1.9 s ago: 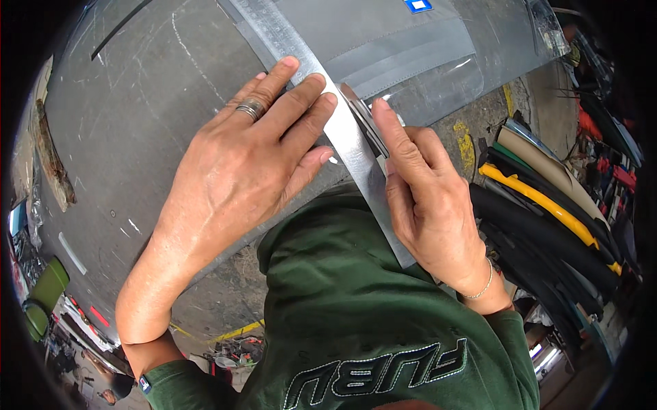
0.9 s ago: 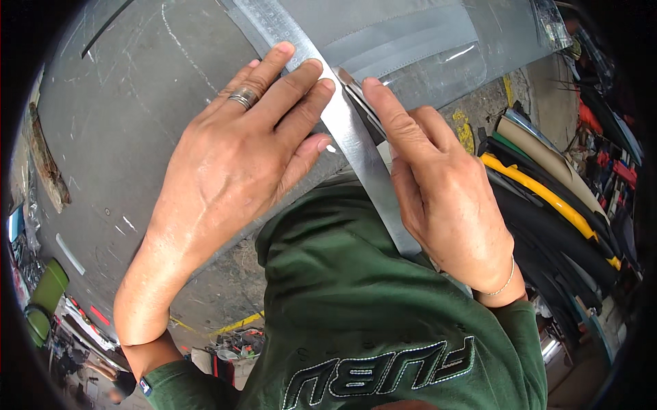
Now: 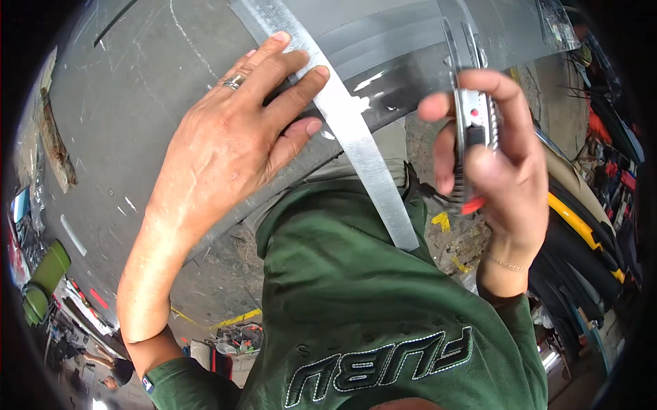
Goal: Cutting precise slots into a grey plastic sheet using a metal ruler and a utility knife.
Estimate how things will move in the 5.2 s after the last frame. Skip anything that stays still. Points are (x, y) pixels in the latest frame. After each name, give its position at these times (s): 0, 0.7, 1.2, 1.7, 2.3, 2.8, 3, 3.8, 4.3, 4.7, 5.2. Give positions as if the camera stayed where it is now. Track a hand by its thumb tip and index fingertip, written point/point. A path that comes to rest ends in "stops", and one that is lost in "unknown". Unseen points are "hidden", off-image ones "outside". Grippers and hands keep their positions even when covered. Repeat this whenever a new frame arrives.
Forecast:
long metal ruler: (333, 98) (328, 101) (332, 101) (333, 102) (333, 104) (332, 101) (333, 102) (336, 106) (336, 106) (329, 108) (302, 83)
utility knife: (472, 125) (441, 6) (315, 28) (317, 32) (318, 32) (317, 36) (318, 39) (318, 37) (322, 42) (539, 39) (511, 86)
left hand: (306, 122)/(326, 76) (304, 115)/(316, 74) (305, 117)/(320, 77) (310, 120)/(323, 78) (309, 121)/(323, 77) (311, 123)/(326, 77) (309, 125)/(324, 78) (309, 123)/(327, 76) (307, 119)/(321, 75) (312, 126)/(315, 85) (239, 94)/(225, 50)

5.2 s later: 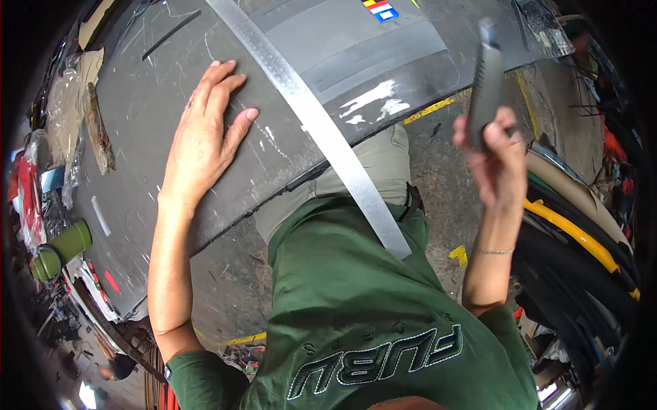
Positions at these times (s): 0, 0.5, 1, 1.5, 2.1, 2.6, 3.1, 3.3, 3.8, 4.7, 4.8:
long metal ruler: (305, 106) (302, 97) (448, 63) (427, 54) (419, 39) (417, 31) (282, 82) (286, 88) (285, 98) stops
utility knife: (485, 92) (404, 194) (519, 163) (500, 125) (486, 137) (475, 171) (385, 206) (370, 188) (352, 183) (354, 173) (355, 172)
grey plastic sheet with flag patch: (344, 39) (344, 39) (311, 55) (242, 108) (258, 96) (346, 55) stops
left hand: (256, 112)/(246, 78) (263, 115)/(247, 75) (277, 84)/(272, 53) (262, 148)/(246, 84) (230, 144)/(214, 97) (275, 127)/(246, 75) (277, 91)/(236, 39) (288, 99)/(248, 45) (292, 108)/(245, 45) (293, 115)/(250, 42) (295, 116)/(245, 44)
right hand: (491, 127)/(483, 106) (372, 200)/(397, 201) (480, 150)/(504, 158) (487, 131)/(489, 129) (459, 149)/(477, 109) (452, 173)/(473, 130) (377, 214)/(378, 166) (366, 204)/(366, 149) (360, 198)/(354, 138) (361, 190)/(350, 140) (361, 190)/(350, 137)

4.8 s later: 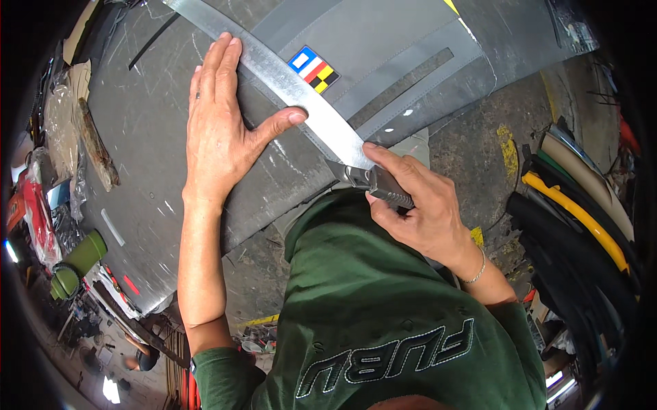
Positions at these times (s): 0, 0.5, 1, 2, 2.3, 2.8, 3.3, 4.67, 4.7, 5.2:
long metal ruler: (298, 96) (288, 88) (288, 86) (302, 94) (304, 94) (303, 96) (298, 87) (303, 88) (303, 89) (313, 99)
utility knife: (376, 183) (377, 190) (384, 196) (388, 188) (390, 187) (430, 134) (308, 65) (311, 64) (311, 64) outside
left hand: (307, 119)/(240, 41) (310, 126)/(241, 48) (313, 125)/(243, 48) (263, 88)/(252, 57) (309, 110)/(267, 61) (309, 117)/(278, 66) (310, 118)/(280, 63) (312, 117)/(282, 61) (312, 117)/(283, 61) (314, 111)/(280, 60)
right hand: (382, 200)/(370, 147) (387, 204)/(371, 145) (394, 205)/(377, 152) (391, 194)/(378, 146) (392, 195)/(381, 147) (422, 163)/(423, 102) (351, 104)/(307, 41) (363, 97)/(308, 44) (364, 95)/(310, 44) outside

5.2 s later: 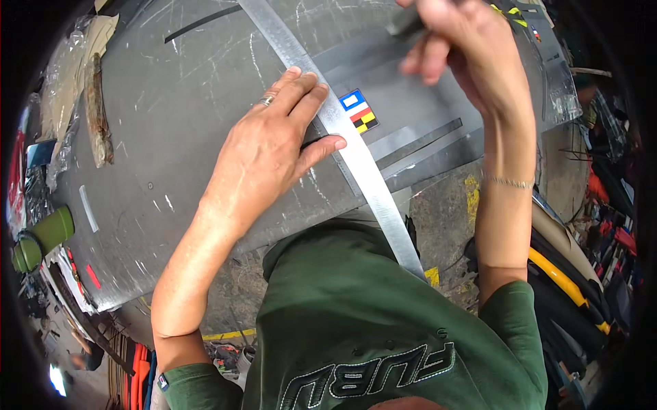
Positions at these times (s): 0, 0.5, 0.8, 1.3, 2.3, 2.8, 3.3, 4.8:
long metal ruler: (344, 133) (333, 130) (337, 133) (344, 135) (349, 139) (350, 136) (349, 117) (495, 67)
utility knife: (409, 19) (299, 15) (299, 40) (304, 45) (308, 53) (309, 54) hidden (361, 49)
grey plastic sheet with flag patch: (402, 98) (402, 98) (402, 98) (402, 98) (402, 98) (402, 98) (402, 98) (390, 113)
left hand: (342, 143)/(324, 90) (336, 142)/(318, 91) (336, 143)/(317, 94) (338, 144)/(320, 93) (338, 143)/(323, 93) (339, 144)/(324, 95) (341, 135)/(322, 89) (331, 54)/(319, 34)
right hand: (416, 1)/(401, 7) outside outside/(265, 1) outside/(261, 3) outside outside unknown

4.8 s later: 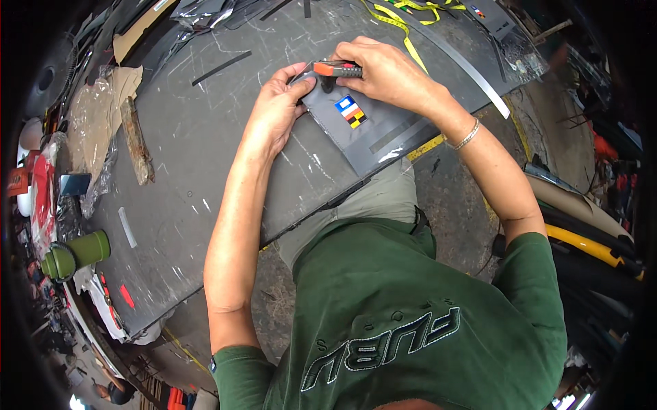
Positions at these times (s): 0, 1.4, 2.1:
utility knife: (337, 69) (452, 4) (488, 79)
grey plastic sheet with flag patch: (375, 115) (335, 141) (342, 146)
left hand: (317, 77)/(307, 66) (266, 205)/(255, 195) (287, 211)/(274, 195)
right hand: (345, 80)/(344, 62) outside (502, 99)/(474, 69)

